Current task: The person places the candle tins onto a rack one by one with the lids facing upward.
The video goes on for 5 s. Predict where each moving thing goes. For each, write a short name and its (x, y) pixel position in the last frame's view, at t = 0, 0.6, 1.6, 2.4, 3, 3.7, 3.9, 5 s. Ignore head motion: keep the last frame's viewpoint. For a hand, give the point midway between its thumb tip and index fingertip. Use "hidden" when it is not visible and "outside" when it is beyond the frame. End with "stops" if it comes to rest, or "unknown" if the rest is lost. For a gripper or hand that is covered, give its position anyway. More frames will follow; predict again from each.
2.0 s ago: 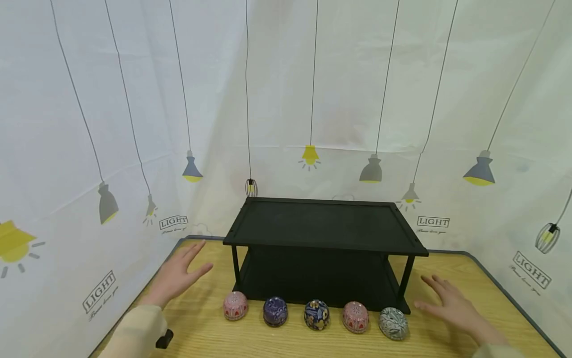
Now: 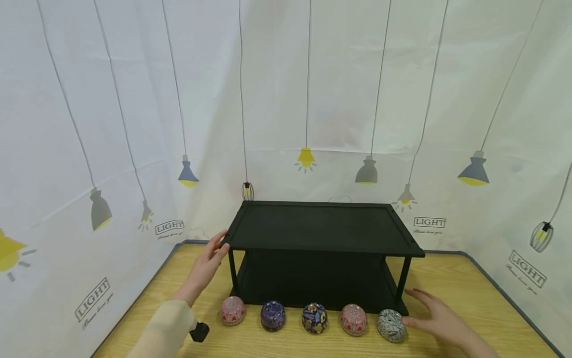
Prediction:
right hand: (398, 296) (396, 299) (386, 306) (381, 313) (381, 316) (382, 316) (383, 315) (385, 309)

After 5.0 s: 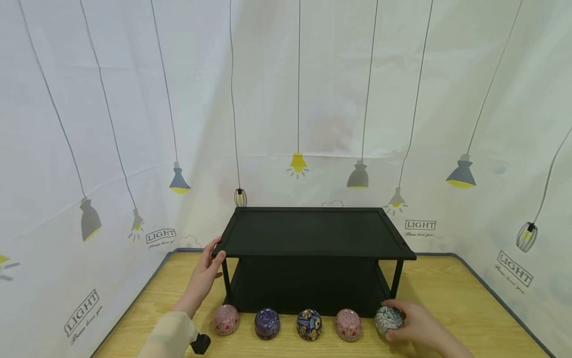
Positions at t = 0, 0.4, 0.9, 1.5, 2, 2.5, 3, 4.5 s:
grey and white patterned candle tin: (389, 320) (388, 318) (386, 317) (384, 314) (381, 309) (380, 308) (379, 306) (377, 299)
right hand: (379, 313) (379, 311) (377, 308) (377, 306) (372, 301) (372, 300) (371, 298) (368, 289)

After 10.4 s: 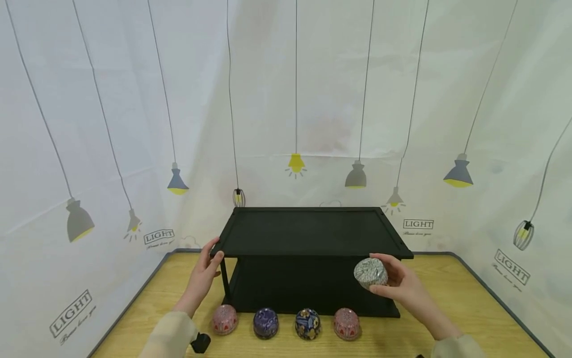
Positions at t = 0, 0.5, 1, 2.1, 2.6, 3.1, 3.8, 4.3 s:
grey and white patterned candle tin: (370, 273) (368, 265) (363, 261) (352, 248) (343, 243) (334, 238) (323, 235) (318, 230)
right hand: (365, 265) (364, 257) (360, 254) (348, 241) (339, 237) (330, 233) (319, 228) (315, 224)

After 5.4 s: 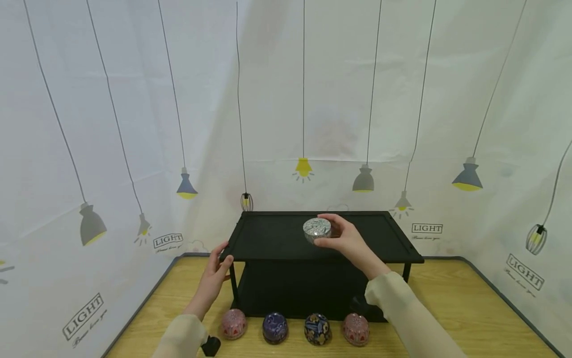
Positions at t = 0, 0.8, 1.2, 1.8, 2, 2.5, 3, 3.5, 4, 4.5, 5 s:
grey and white patterned candle tin: (317, 231) (308, 229) (303, 230) (294, 230) (291, 230) (283, 232) (278, 233) (272, 233) (265, 235) (258, 236) (254, 238)
right hand: (315, 226) (307, 224) (303, 225) (293, 225) (290, 225) (284, 227) (278, 227) (272, 228) (266, 229) (259, 230) (256, 233)

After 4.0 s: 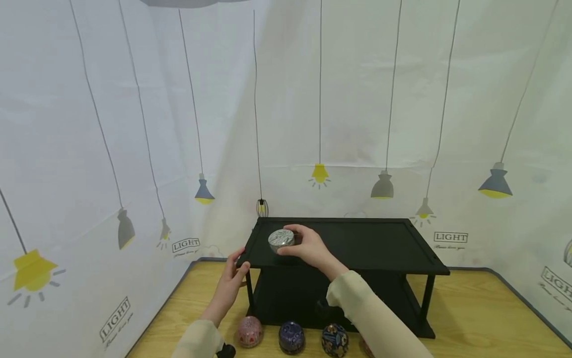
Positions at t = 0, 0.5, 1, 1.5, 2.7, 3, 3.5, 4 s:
grey and white patterned candle tin: (282, 241) (275, 242) (271, 244) stops
right hand: (282, 235) (276, 236) (272, 239) (272, 240) (277, 240) (286, 241) (311, 257) (344, 286)

